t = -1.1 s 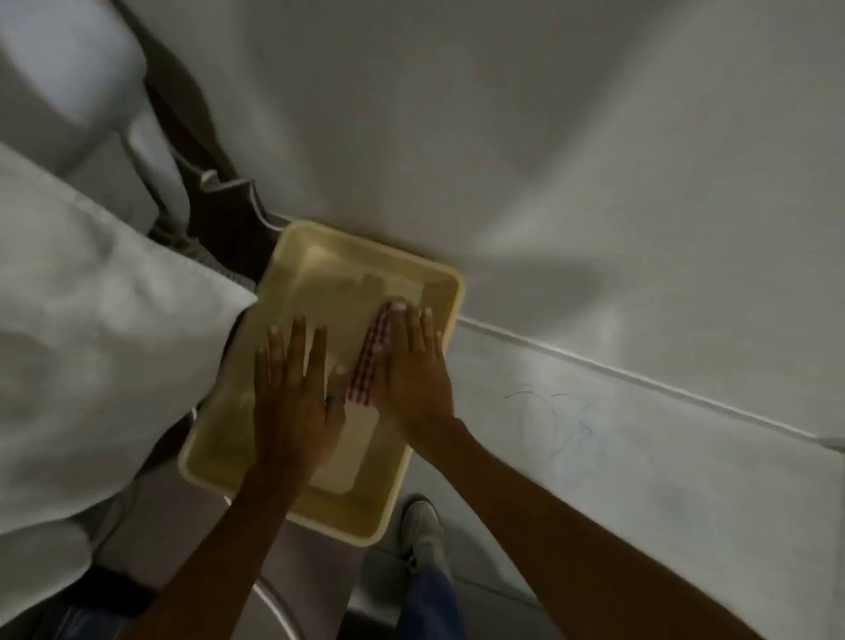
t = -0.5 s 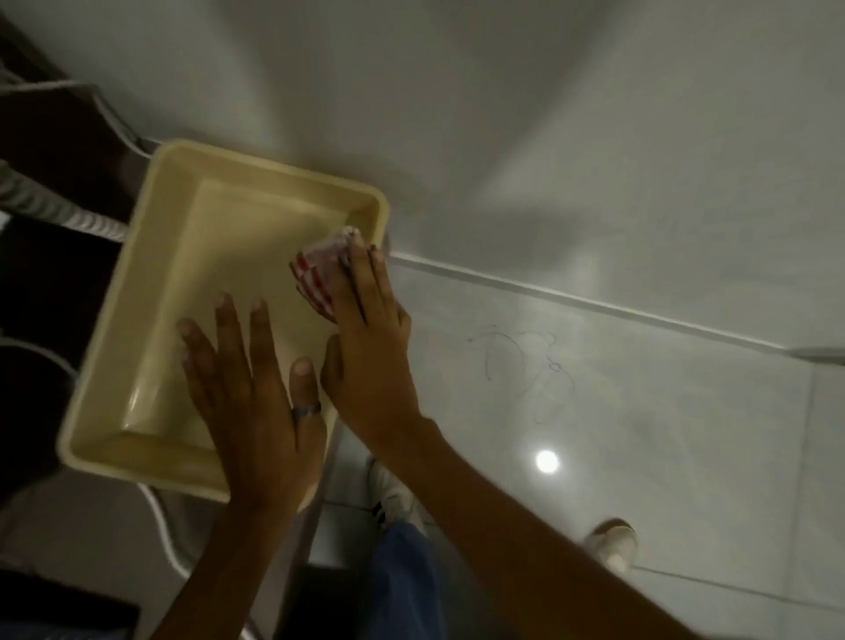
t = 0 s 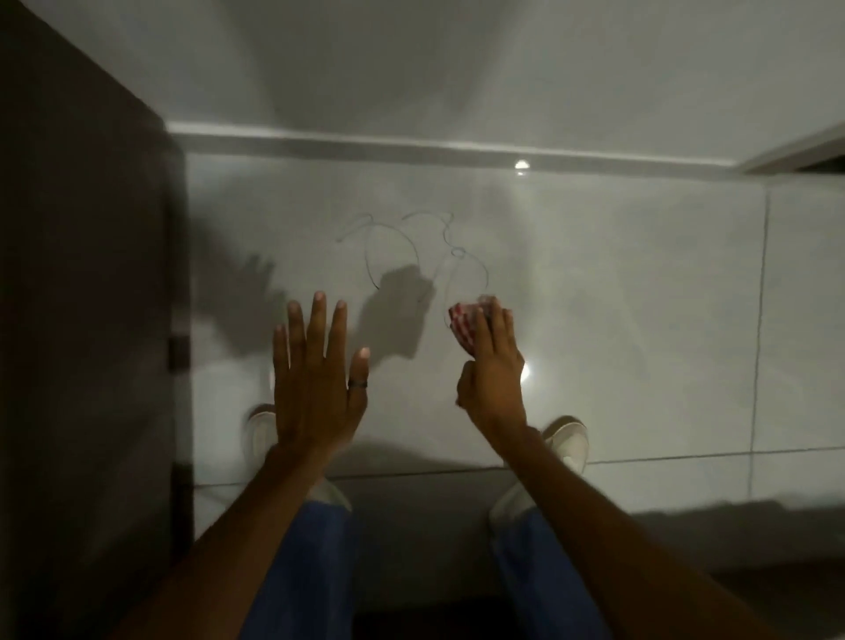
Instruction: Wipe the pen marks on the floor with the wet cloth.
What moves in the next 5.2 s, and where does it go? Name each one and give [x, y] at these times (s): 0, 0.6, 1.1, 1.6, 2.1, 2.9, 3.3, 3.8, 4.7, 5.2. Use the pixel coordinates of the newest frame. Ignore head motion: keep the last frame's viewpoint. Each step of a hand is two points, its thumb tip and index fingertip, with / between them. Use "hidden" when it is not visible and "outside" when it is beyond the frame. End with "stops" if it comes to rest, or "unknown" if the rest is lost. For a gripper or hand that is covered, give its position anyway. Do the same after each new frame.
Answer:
red and white checkered cloth: [471, 326] [469, 229] [442, 271] [434, 320] [423, 197] [356, 213] [334, 235] [379, 293] [353, 231] [490, 229]
left hand: [361, 347]/[337, 298] [361, 308]/[341, 275] stops
right hand: [474, 362]/[483, 304] [467, 237]/[485, 209] [437, 282]/[454, 249] [430, 333]/[445, 300] [418, 204]/[437, 172] [351, 227]/[363, 187] [341, 245]/[337, 207] [386, 307]/[384, 270] [353, 246]/[359, 207] [492, 249]/[507, 215]

